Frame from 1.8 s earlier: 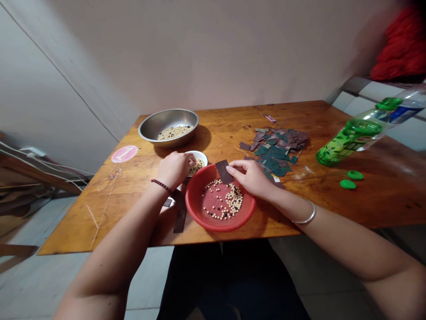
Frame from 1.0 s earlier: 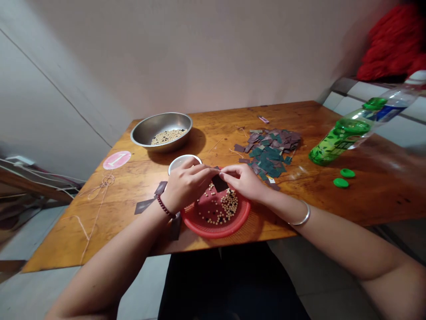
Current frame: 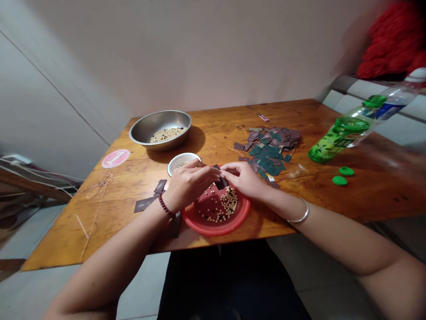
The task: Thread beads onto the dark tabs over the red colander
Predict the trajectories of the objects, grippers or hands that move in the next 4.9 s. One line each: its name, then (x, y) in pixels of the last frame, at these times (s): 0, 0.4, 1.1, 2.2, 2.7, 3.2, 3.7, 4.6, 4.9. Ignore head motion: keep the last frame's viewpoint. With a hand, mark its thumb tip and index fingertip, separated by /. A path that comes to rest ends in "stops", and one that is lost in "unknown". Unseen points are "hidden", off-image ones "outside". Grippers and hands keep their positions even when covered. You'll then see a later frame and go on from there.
left hand: (215, 181)/(218, 175) (216, 177)/(216, 166) (214, 176)/(204, 176) (214, 177)/(207, 177) (216, 178)/(209, 178) (216, 179)/(209, 179) (213, 176)/(208, 177) (214, 178)/(209, 181) (215, 178)/(210, 180)

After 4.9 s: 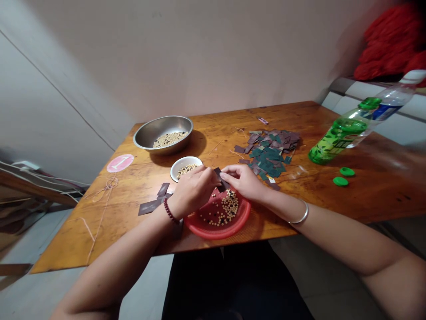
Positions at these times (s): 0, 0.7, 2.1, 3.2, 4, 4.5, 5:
left hand: (217, 181)/(212, 182) (215, 179)/(211, 181) (191, 160)/(188, 153) (191, 173)/(190, 173) (211, 171)/(212, 171) (215, 179)/(220, 172) (187, 162)/(186, 167)
right hand: (219, 175)/(217, 180) (219, 175)/(218, 179) (222, 169)/(220, 172) (221, 169)/(220, 172) (222, 168)/(220, 172) (219, 176)/(214, 175) (221, 173)/(217, 169)

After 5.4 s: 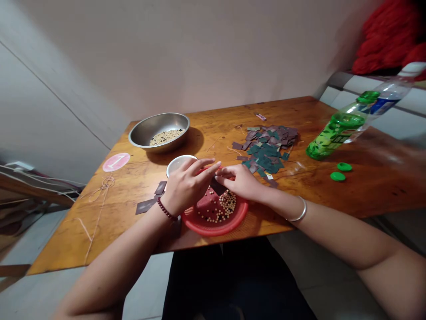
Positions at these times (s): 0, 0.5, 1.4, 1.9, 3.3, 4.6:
dark brown rectangular tab: (218, 184) (219, 179) (219, 175) (219, 173) (217, 176) (217, 176)
left hand: (212, 178)/(221, 165) (211, 177)/(219, 164) (212, 176)/(217, 173) (214, 177)/(215, 175) (213, 176)/(205, 176) (214, 177)/(208, 177)
right hand: (218, 178)/(212, 179) (218, 173)/(212, 173) (219, 171)/(215, 172) (219, 168)/(215, 170) (218, 173)/(215, 172) (218, 172)/(213, 171)

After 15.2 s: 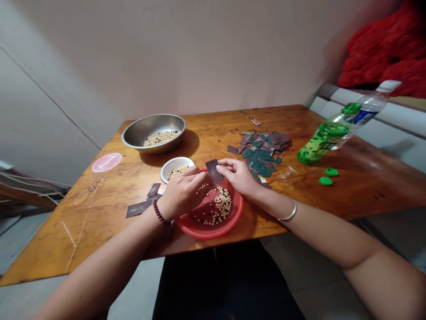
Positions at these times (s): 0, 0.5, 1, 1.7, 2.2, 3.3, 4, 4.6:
left hand: (210, 186)/(210, 184) (212, 191)/(211, 188) (180, 164)/(177, 163) (187, 175)/(180, 173) (188, 175)/(185, 173) (198, 170)/(200, 169) (206, 182)/(212, 176) (209, 184)/(212, 180)

